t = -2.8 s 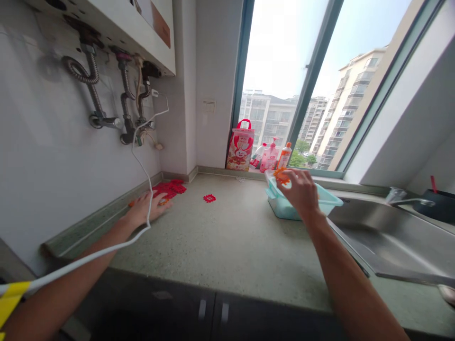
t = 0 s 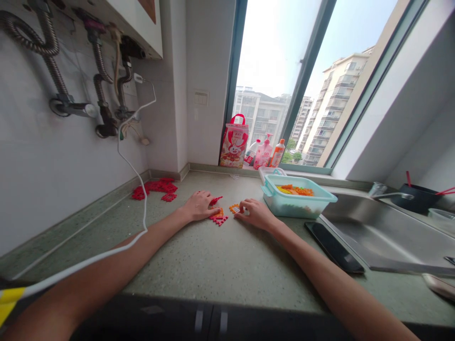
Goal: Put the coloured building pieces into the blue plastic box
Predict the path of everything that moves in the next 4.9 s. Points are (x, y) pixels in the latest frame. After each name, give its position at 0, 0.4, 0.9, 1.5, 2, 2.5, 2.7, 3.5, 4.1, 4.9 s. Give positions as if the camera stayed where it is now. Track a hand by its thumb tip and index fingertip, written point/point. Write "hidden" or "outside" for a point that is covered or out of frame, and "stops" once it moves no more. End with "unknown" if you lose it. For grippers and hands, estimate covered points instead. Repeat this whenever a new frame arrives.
small bunch of orange building pieces: (234, 208) (232, 207) (227, 216) (224, 222) (247, 197) (302, 188) hidden hidden hidden hidden
small bunch of red building pieces: (215, 200) (221, 203) (225, 206) (225, 206) (225, 206) (225, 206) (225, 206) (231, 210) (232, 212) (285, 178)
red square building piece: (219, 220) (219, 220) (219, 220) (216, 226) (216, 217) (220, 210) (219, 211) (218, 209) stops
left hand: (221, 211)/(217, 203) (225, 213)/(225, 200) (222, 232)/(214, 217) (217, 228)/(213, 223) (213, 215)/(207, 213) (218, 209)/(213, 210) (217, 207)/(214, 209) (216, 214)/(225, 207) (218, 212)/(218, 204) (218, 211)/(221, 202)
right hand: (235, 214)/(240, 213) (238, 213)/(233, 206) (236, 221)/(226, 210) (231, 229)/(224, 226) (250, 203)/(248, 194) (294, 185)/(302, 186) (285, 179)/(285, 178) (237, 213)/(231, 207) (233, 218)/(231, 211) (289, 175)/(290, 174)

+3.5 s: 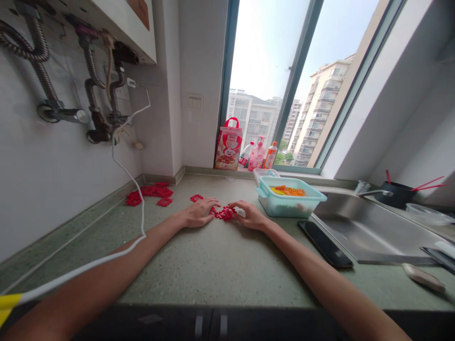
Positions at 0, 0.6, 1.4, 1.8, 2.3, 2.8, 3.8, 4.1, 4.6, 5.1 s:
small bunch of red building pieces: (227, 213) (229, 214) (278, 180) (277, 187) hidden hidden hidden hidden hidden hidden
red square building piece: (215, 212) (217, 210) (219, 210) (218, 211) (232, 214) (239, 205) (231, 199) stops
left hand: (213, 217)/(221, 210) (215, 215)/(215, 207) (215, 214)/(218, 205) (215, 214)/(218, 204) (177, 192)/(168, 183) (193, 203)/(189, 189) (191, 196)/(186, 188) (214, 216)/(215, 199) (218, 226)/(226, 207) (217, 223)/(219, 205)
right hand: (233, 215)/(227, 209) (230, 220)/(228, 214) (282, 177)/(283, 176) (239, 206)/(232, 196) (231, 220)/(231, 218) (240, 209)/(235, 208) (233, 214)/(228, 200) (235, 213)/(228, 200) (233, 214)/(228, 208) (233, 217)/(234, 215)

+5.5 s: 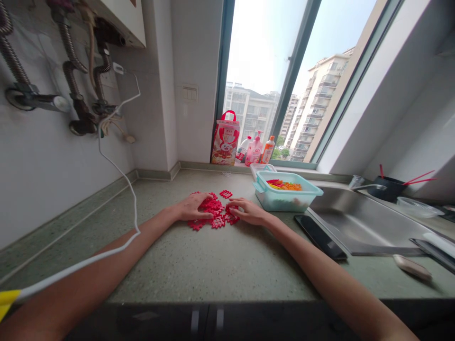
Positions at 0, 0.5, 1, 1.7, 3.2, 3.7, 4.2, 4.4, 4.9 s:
red square building piece: (226, 194) (226, 194) (226, 194) (226, 194) (226, 194) (226, 194) (226, 194) (233, 201) (225, 207)
small stack of red building pieces: (232, 217) (234, 214) (239, 193) (286, 186) hidden hidden hidden hidden hidden
bunch of red building pieces: hidden hidden hidden (217, 219) (266, 173) (275, 184) (278, 184) hidden hidden
left hand: (214, 217)/(215, 200) (213, 217)/(214, 201) (213, 216)/(215, 200) (213, 217)/(216, 201) (212, 218)/(216, 196) (212, 218)/(216, 196) (212, 219)/(217, 197) (212, 218)/(214, 201) (212, 220)/(216, 210)
right hand: (231, 210)/(226, 210) (233, 213)/(231, 206) (241, 199)/(237, 191) (246, 191)/(242, 184) (265, 178)/(266, 170) (279, 182)/(282, 185) (232, 204)/(228, 194) (233, 205)/(230, 203) (225, 210)/(221, 207)

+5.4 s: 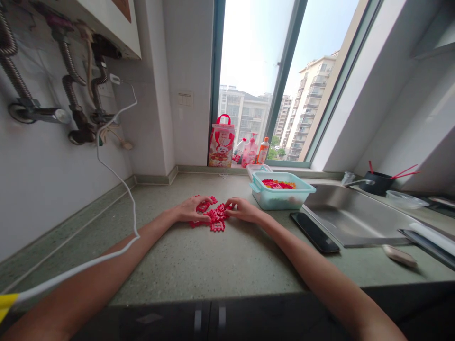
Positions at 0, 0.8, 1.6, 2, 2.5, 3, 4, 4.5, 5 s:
cluster of red building pieces: (216, 214) (216, 214) (235, 185) (295, 176) (283, 184) hidden hidden hidden hidden
left hand: (210, 220)/(214, 205) (205, 208)/(211, 202) stops
right hand: (225, 212)/(225, 210) (228, 219)/(224, 214) (245, 192)/(242, 187) (295, 176)/(300, 177) (233, 200)/(229, 196) (224, 212)/(223, 208) (310, 173)/(310, 179) (249, 197)/(240, 194) (230, 222)/(223, 218)

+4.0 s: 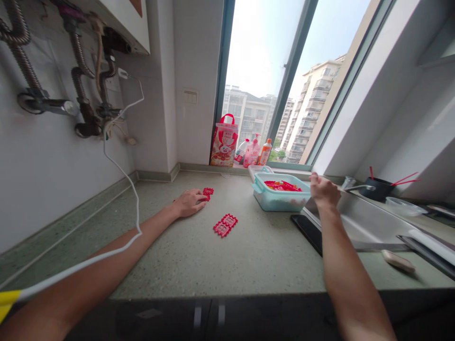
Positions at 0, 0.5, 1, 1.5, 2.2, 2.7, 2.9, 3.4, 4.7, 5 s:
joined pair of red building pieces: (225, 225) (225, 225) (218, 222) (258, 171) (285, 183) (290, 186) hidden hidden hidden hidden
few red building pieces: hidden hidden hidden hidden (207, 198) (210, 202) (218, 213) (216, 219) (276, 168) (281, 183)
left hand: (206, 203)/(208, 201) (205, 203)/(208, 200) (205, 204)/(208, 200) (205, 204)/(208, 200) (205, 204)/(209, 200) (210, 213)/(213, 199) (213, 222)/(220, 209) (199, 195)/(205, 189) (199, 195)/(204, 193) (199, 195)/(204, 193)
right hand: (312, 175)/(312, 181) (251, 197)/(243, 194) (232, 221)/(225, 216) (269, 181)/(269, 178) (291, 176)/(289, 177) (224, 210)/(220, 198) (227, 208)/(221, 197) (219, 225)/(213, 220) (273, 172)/(276, 170) (282, 176)/(284, 180)

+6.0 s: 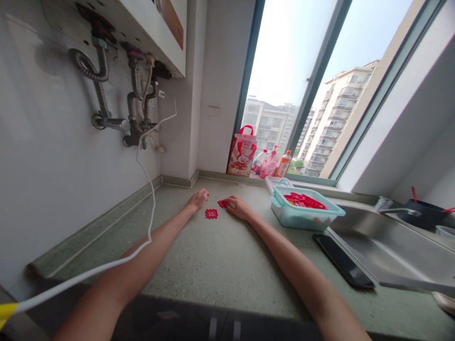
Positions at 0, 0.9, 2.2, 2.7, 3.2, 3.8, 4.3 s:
red square building piece: (223, 204) (258, 196) hidden hidden hidden hidden hidden
red square building piece: (211, 214) (258, 199) hidden hidden hidden hidden hidden
left hand: (207, 192)/(209, 197) (223, 211)/(220, 202) outside (275, 253)/(271, 225) unknown
right hand: (226, 205)/(222, 202) (258, 204)/(256, 198) (258, 212)/(251, 209) (258, 206)/(250, 204) (256, 210)/(250, 209) (256, 217)/(258, 224) (280, 201)/(279, 197)

